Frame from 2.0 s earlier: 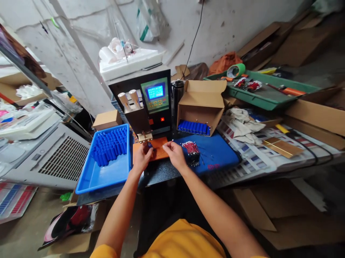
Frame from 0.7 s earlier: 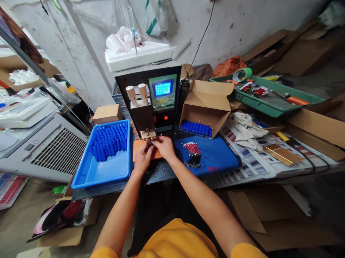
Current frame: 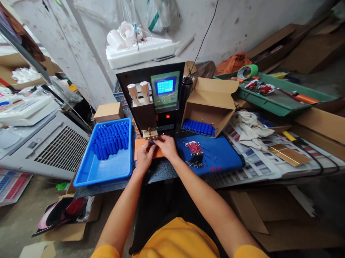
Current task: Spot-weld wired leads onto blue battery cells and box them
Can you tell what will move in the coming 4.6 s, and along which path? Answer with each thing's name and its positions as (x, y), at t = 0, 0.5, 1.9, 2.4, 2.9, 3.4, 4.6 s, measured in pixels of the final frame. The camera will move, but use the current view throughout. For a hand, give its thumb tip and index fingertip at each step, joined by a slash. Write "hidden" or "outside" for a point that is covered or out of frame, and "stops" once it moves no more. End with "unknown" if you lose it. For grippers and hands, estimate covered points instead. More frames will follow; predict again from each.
red and black wire lead: (153, 140) (153, 140) (159, 148) (154, 151) (157, 151) (161, 147) (155, 141)
left hand: (154, 145)/(154, 140) (154, 145)/(155, 140) (149, 154)/(150, 154) (152, 153)/(154, 156) (151, 155)/(154, 150) (154, 152)/(156, 144) (153, 146)/(155, 143)
right hand: (153, 139)/(152, 140) (153, 138)/(152, 140) (160, 145)/(161, 148) (155, 152)/(156, 153) (158, 150)/(159, 151) (163, 143)/(164, 146) (155, 138)/(156, 142)

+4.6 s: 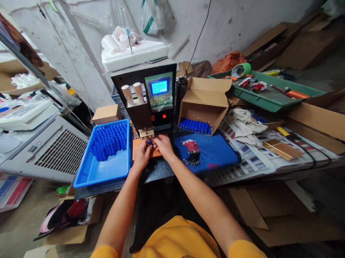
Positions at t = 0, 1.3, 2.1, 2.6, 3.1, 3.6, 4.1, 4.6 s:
blue battery cell: (149, 143) (148, 143) (148, 145) (155, 142) (162, 140) (201, 134) (213, 131) (212, 131)
left hand: (151, 145)/(153, 143) (151, 145)/(152, 141) (152, 146)/(153, 144) (156, 144)/(154, 137) (153, 147)/(153, 147) (156, 152)/(153, 149) stops
right hand: (152, 138)/(153, 141) (150, 139)/(150, 141) (151, 145)/(151, 147) unknown

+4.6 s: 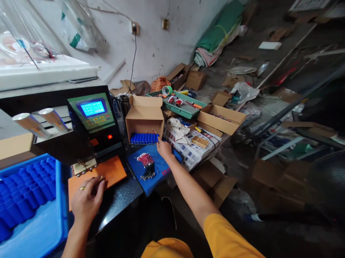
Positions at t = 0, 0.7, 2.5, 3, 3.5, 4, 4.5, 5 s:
red and black wire lead: hidden hidden hidden (150, 145) (123, 160) (123, 170) (108, 174) (99, 181)
left hand: (105, 181)/(101, 178) (105, 180)/(101, 177) (105, 184)/(103, 180) (104, 180)/(101, 178) (119, 174)/(118, 169) (107, 179)/(107, 176) (105, 183)/(107, 181) (98, 183)/(100, 186)
right hand: (158, 143)/(159, 137) (158, 142)/(157, 137) (149, 154)/(153, 157) (149, 137)/(154, 140) (121, 148)/(128, 152) (110, 157)/(117, 159) (108, 160)/(115, 163) (100, 175)/(105, 172)

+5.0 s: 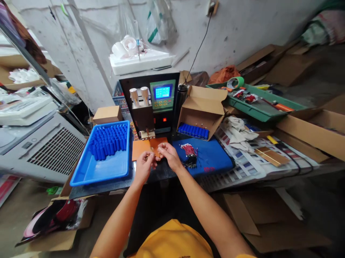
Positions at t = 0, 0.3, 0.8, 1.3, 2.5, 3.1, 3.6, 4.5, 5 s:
red and black wire lead: (155, 151) (151, 151) (155, 150) hidden (156, 144) (153, 141) (152, 141) (152, 141) (155, 146)
left hand: (155, 152)/(153, 156) (151, 154)/(150, 159) (104, 153)/(99, 144) (103, 151)/(101, 146) (152, 145)/(152, 142) stops
right hand: (158, 147)/(160, 147) (150, 154)/(152, 156) (156, 149)/(158, 151) unknown

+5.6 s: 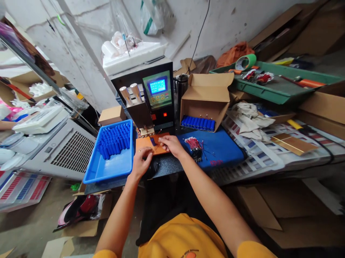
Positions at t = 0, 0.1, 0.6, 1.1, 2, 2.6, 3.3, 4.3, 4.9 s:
red and black wire lead: (158, 144) (158, 144) (154, 148) (154, 148) (160, 141) (156, 138) (153, 138) (153, 138) (155, 143)
left hand: (151, 152)/(152, 150) (154, 152)/(154, 151) (153, 150)/(154, 153) (153, 151)/(154, 152) (156, 143)/(154, 145) (154, 144)/(155, 143) stops
right hand: (157, 138)/(161, 143) (157, 138)/(161, 143) (154, 148)/(155, 148) (155, 148)/(155, 150) (162, 137)/(164, 142) (158, 136)/(159, 139) (153, 136)/(154, 140) (152, 137)/(154, 140) (155, 143)/(156, 145)

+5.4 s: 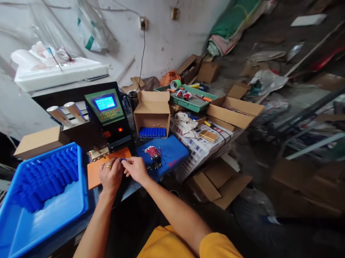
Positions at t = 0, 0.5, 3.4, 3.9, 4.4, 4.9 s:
blue battery cell: (123, 162) (165, 130) hidden hidden hidden hidden
red and black wire lead: hidden hidden hidden hidden (163, 136) (142, 150)
left hand: (121, 162)/(120, 158) (128, 165)/(127, 163) (127, 158)/(126, 159) (129, 159)/(126, 159) (127, 163)/(127, 163) (138, 160)/(136, 156)
right hand: (119, 160)/(120, 165) (165, 134)/(164, 130) unknown

